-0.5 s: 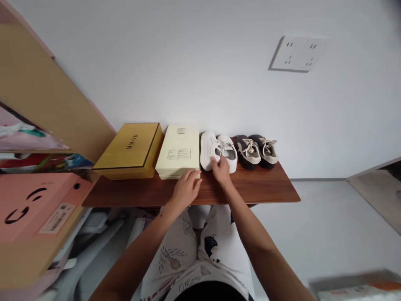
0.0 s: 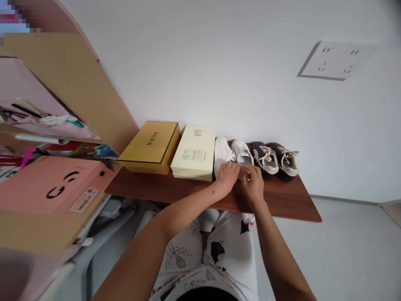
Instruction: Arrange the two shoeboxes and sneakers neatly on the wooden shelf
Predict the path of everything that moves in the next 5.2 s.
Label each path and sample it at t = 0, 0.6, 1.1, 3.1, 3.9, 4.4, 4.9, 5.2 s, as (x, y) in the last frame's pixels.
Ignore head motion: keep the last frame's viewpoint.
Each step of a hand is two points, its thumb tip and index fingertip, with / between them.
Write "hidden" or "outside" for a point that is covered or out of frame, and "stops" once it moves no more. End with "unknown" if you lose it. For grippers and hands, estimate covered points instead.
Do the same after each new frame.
mustard yellow shoebox: (150, 146) (150, 146) (150, 146) (150, 146) (149, 145) (135, 129) (151, 149) (151, 146)
white sneaker: (242, 156) (250, 160) (250, 158) (245, 155) stops
left hand: (234, 175)/(238, 170) (229, 178)/(227, 177) unknown
right hand: (242, 174)/(240, 167) (259, 177)/(258, 175) (261, 173)/(260, 171) (216, 176)/(219, 168) (209, 192)/(212, 183) (212, 191)/(213, 187) stops

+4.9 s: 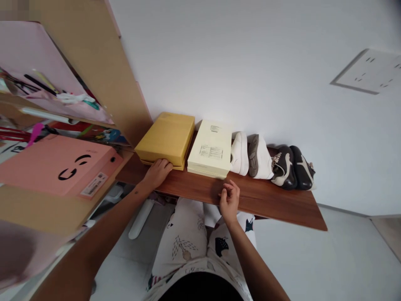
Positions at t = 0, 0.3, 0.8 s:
left hand: (170, 170)/(170, 173) (167, 168)/(169, 170) (163, 178)/(154, 170)

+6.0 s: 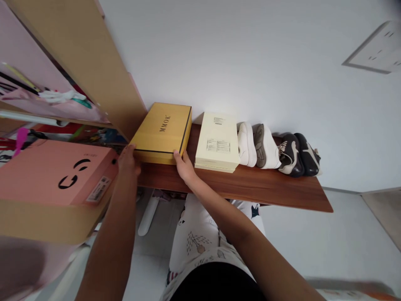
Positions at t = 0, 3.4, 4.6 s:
left hand: (136, 145)/(135, 143) (213, 149)/(205, 140) (196, 154)/(191, 150)

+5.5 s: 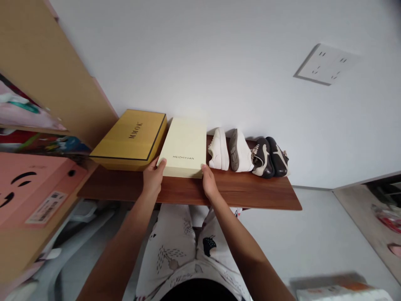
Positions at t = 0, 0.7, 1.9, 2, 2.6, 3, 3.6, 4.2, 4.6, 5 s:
black sneaker with cream laces: (262, 157) (262, 157) (262, 157) (262, 157) (262, 157) (262, 157) (262, 152) (257, 153) stops
left hand: (166, 159)/(163, 156) (165, 170)/(157, 164) (229, 170)/(224, 159) (227, 169)/(225, 159) (223, 167)/(223, 158) (221, 167)/(222, 159) (244, 175)/(248, 159) (268, 175)/(264, 168) (264, 173)/(265, 166) (263, 173)/(265, 166)
right hand: (203, 166)/(200, 162) (216, 178)/(213, 171) (238, 168)/(243, 161) (237, 168)/(240, 163) (231, 167)/(234, 161) (230, 168)/(232, 163) (262, 168)/(262, 160) (278, 172)/(280, 166) (275, 173)/(275, 165) (274, 172)/(274, 165)

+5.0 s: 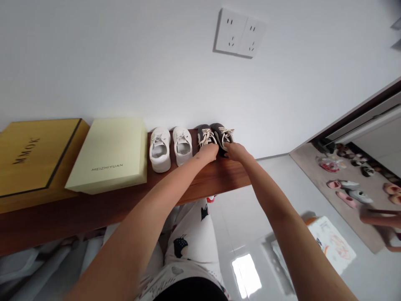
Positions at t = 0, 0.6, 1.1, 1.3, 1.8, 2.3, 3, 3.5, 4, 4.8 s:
mustard yellow shoebox: (30, 162) (30, 162) (30, 162) (30, 162) (30, 162) outside (38, 164) (26, 166) stops
cream shoebox: (110, 155) (110, 155) (110, 155) (110, 155) (110, 155) (110, 155) (110, 155) (116, 155) (102, 167) (113, 160)
left hand: (214, 161)/(216, 154) (215, 160)/(217, 151) (187, 196)/(191, 194) (166, 220)/(171, 219) (8, 211)/(16, 219) outside (55, 208)/(51, 210) (81, 189)/(81, 186) (121, 219)/(114, 201) (99, 192)/(77, 183)
right hand: (226, 157)/(225, 149) (226, 156)/(225, 150) (205, 178)/(202, 170) (175, 216)/(171, 211) (159, 242)/(159, 240) (157, 244)/(158, 241) (142, 244)/(139, 242) (137, 166)/(143, 164) (151, 183)/(147, 183) (143, 182)/(149, 174)

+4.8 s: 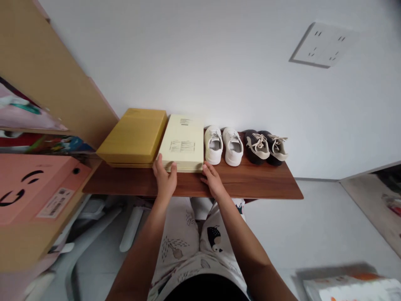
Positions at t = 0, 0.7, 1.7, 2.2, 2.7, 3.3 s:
white sneaker: (232, 146) (233, 143) (240, 149) stops
black sneaker with cream laces: (256, 146) (256, 146) (256, 146) (259, 140) (261, 142) (264, 146)
black sneaker with cream laces: (274, 148) (274, 148) (274, 148) (285, 143) (279, 142) (281, 143)
left hand: (174, 165)/(161, 154) (213, 164)/(209, 147) (227, 160)/(217, 150) (271, 150)/(268, 149) unknown
right hand: (204, 166)/(205, 161) (230, 157)/(236, 150) (249, 163)/(251, 161) (283, 150)/(291, 150) (289, 151)/(291, 155) (264, 196)/(268, 190)

